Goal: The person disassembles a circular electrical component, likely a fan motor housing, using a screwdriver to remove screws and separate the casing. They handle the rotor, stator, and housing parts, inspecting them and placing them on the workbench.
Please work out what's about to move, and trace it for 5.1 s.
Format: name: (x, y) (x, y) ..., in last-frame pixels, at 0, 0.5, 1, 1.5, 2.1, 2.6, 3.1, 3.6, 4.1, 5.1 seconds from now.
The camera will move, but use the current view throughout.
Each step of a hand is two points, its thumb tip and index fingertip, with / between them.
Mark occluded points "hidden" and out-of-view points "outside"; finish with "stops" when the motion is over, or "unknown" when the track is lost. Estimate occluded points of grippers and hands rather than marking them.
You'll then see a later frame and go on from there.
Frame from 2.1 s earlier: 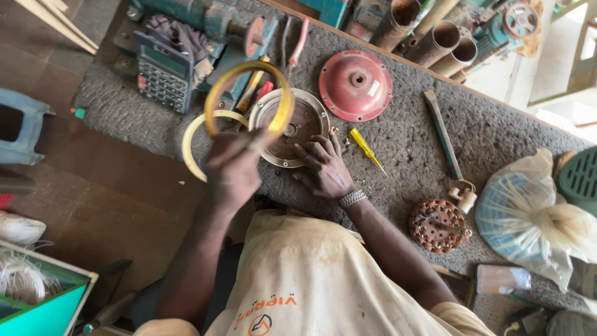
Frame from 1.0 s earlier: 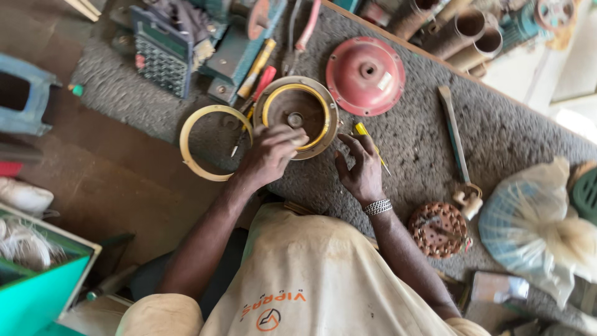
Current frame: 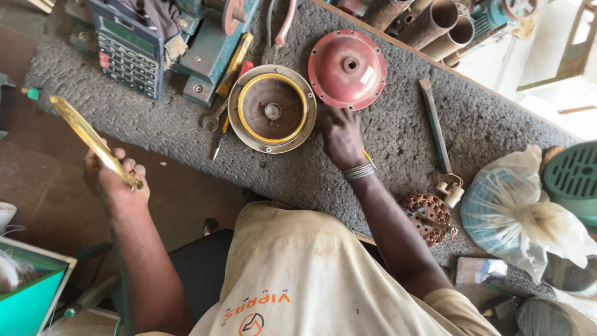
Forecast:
pale gold trim ring: (95, 142) (115, 128) (141, 122) (224, 121) (383, 140) (279, 94) (274, 113) (281, 104) (272, 106) hidden
red domed motor cover: (347, 70) (347, 70) (347, 70) (347, 70) (347, 70) (347, 70) (345, 73) (352, 76) (379, 54) (291, 99)
left hand: (91, 150)/(101, 148) (124, 129)/(124, 129) (143, 125)/(144, 121) (190, 126)/(195, 116) (348, 153)/(348, 129) (261, 113)/(258, 106) (257, 149)/(231, 140) (270, 135)/(263, 126) (257, 130)/(252, 123) (255, 124)/(262, 123)
right hand: (328, 126)/(319, 113) (327, 107)/(324, 98) (326, 129)/(323, 125) (334, 133)/(329, 124) (405, 169)/(402, 152) (400, 185)/(405, 164) (333, 118)/(364, 64) (324, 110)/(349, 67) (389, 60)/(392, 38) (277, 150)/(288, 95)

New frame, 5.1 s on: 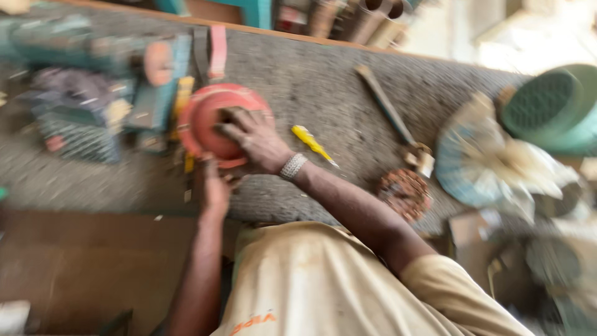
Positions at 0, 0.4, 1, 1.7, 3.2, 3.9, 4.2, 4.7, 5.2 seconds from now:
red domed motor cover: (224, 124) (228, 121) (228, 121) (228, 121) (222, 121) (175, 120) (210, 127) (224, 124) (248, 116)
round metal motor housing: (224, 140) hidden hidden hidden hidden (233, 130) (228, 139) stops
copper-wound stator: (404, 194) (404, 194) (391, 193) (324, 185) (361, 140) stops
white capacitor with wires: (421, 161) (421, 161) (421, 161) (410, 159) (319, 134) hidden hidden hidden hidden
left hand: (207, 155)/(218, 151) (225, 168)/(202, 162) (360, 190)/(359, 155) (320, 172)/(326, 164) (252, 161)/(225, 109) (216, 155)/(151, 111) (246, 165)/(212, 115) (251, 169)/(231, 122) (267, 155)/(237, 122)
right hand: (227, 175)/(216, 123) (467, 174)/(454, 158) (398, 199)/(400, 188) (405, 166)/(423, 148) (322, 147)/(319, 123) (249, 128)/(249, 102) (278, 137)/(280, 120) (267, 145)/(272, 118) (325, 170)/(326, 137)

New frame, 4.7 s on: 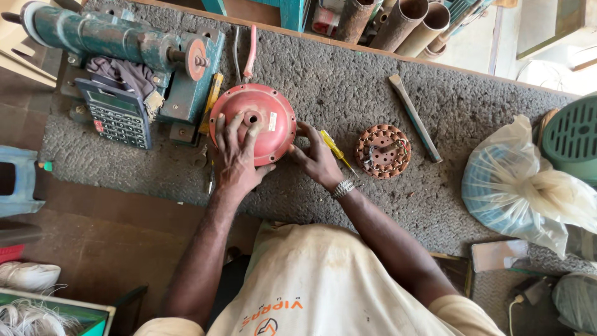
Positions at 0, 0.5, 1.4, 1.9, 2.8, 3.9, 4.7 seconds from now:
red domed motor cover: (253, 124) (276, 119) (248, 126) stops
yellow tester screwdriver: (335, 149) (335, 149) (335, 149) (334, 161) (180, 205) (257, 210) (248, 241)
flat steel chisel: (415, 119) (415, 119) (420, 110) (452, 82) (180, 95) outside outside
left hand: (272, 169)/(260, 122) (290, 157)/(266, 123) (273, 142)/(259, 132) (325, 161)/(328, 159) (172, 215)/(167, 192) (241, 238)/(248, 222) (244, 248)/(233, 231)
right hand: (290, 148)/(298, 123) (344, 179)/(349, 147) (422, 148)/(437, 135) (452, 124)/(438, 127) (203, 119)/(203, 107) (229, 211)/(230, 211) (216, 237)/(216, 238)

